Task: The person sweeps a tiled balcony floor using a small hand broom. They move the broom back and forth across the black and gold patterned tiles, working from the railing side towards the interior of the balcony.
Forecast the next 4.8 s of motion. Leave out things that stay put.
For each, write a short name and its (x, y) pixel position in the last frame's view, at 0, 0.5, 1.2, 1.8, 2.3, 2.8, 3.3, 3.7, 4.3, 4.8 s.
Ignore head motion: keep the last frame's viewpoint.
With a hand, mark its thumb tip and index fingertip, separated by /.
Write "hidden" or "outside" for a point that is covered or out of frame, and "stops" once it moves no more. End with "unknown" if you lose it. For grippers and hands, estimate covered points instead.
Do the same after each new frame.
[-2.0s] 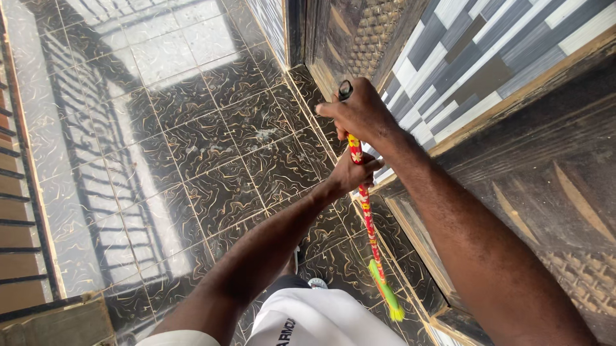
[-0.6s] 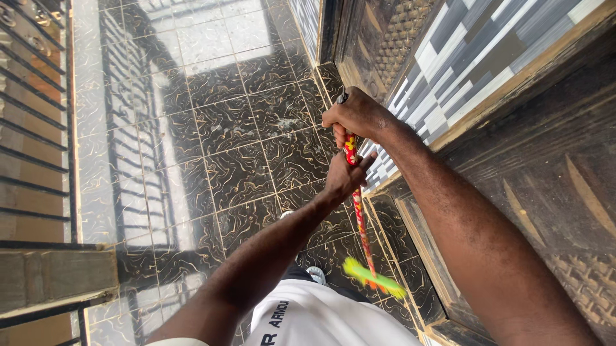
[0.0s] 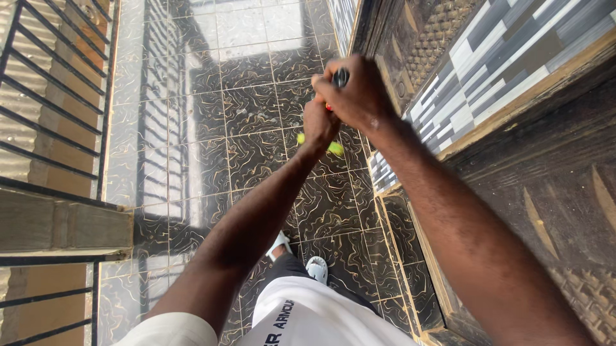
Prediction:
broom with red floral handle and green bristles: (327, 120) (321, 183) (241, 158) (225, 224) (179, 235) (159, 205) outside (48, 305) (79, 243) outside
left hand: (341, 105)/(337, 102) (343, 140)/(335, 151) (268, 138)/(267, 138) (255, 187)/(255, 189) (209, 183)/(207, 169) (189, 184)/(189, 183) (169, 260)/(165, 266) (95, 205)/(98, 220) (103, 208)/(95, 196) (132, 315)/(129, 335)
right hand: (318, 80)/(327, 92) (302, 103)/(311, 115) (205, 126)/(222, 141) (200, 152)/(202, 157) (108, 151)/(122, 167) (120, 194)/(130, 200) (97, 237)/(107, 241) outside (6, 238)/(22, 240) (45, 310)/(52, 317)

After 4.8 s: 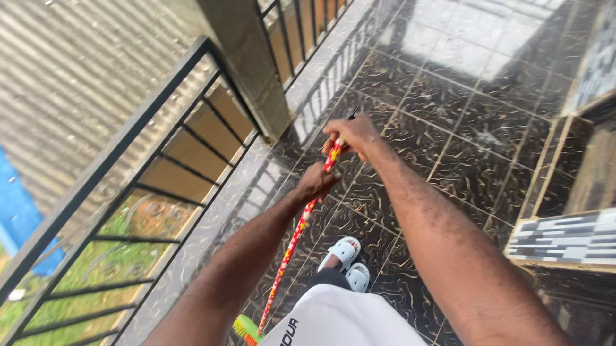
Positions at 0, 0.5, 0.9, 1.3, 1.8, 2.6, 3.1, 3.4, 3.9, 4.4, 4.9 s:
broom with red floral handle and green bristles: (296, 234) (284, 160) (243, 162) (189, 204) (153, 166) (114, 267) (138, 215) (195, 177) (185, 213) (184, 247) (265, 174)
left hand: (335, 175)/(325, 187) (318, 111)/(315, 111) (270, 134)/(265, 117) (234, 156)/(228, 164) (192, 133)/(186, 116) (160, 222)/(154, 227) (193, 161)/(188, 171) (241, 137)/(243, 129) (227, 170)/(232, 176) (246, 208)/(237, 214) (327, 147)/(313, 150)
right hand: (328, 125)/(330, 133) (290, 64)/(295, 85) (226, 115)/(232, 124) (184, 110)/(188, 121) (84, 112)/(113, 125) (108, 188)/(115, 193) (97, 94)/(113, 123) (152, 92)/(168, 118) (172, 127)/(174, 149) (204, 157)/(211, 167) (291, 91)/(301, 113)

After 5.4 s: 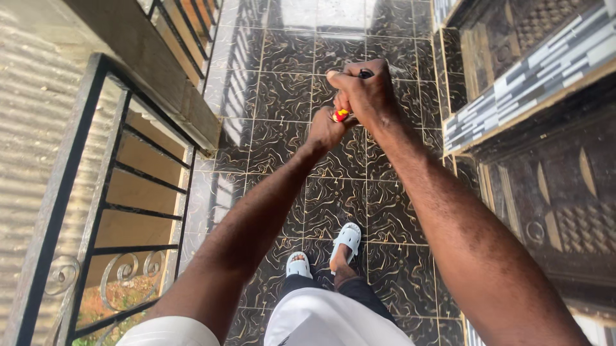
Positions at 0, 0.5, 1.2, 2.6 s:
broom with red floral handle and green bristles: (337, 118) (386, 223) (438, 156) (517, 187)
left hand: (361, 119)/(349, 122) (401, 176)/(398, 180) (461, 144)/(454, 140) (539, 160)/(533, 155)
right hand: (336, 74)/(344, 91) (342, 125)/(357, 139) (468, 121)/(476, 137) (547, 122)/(555, 129)

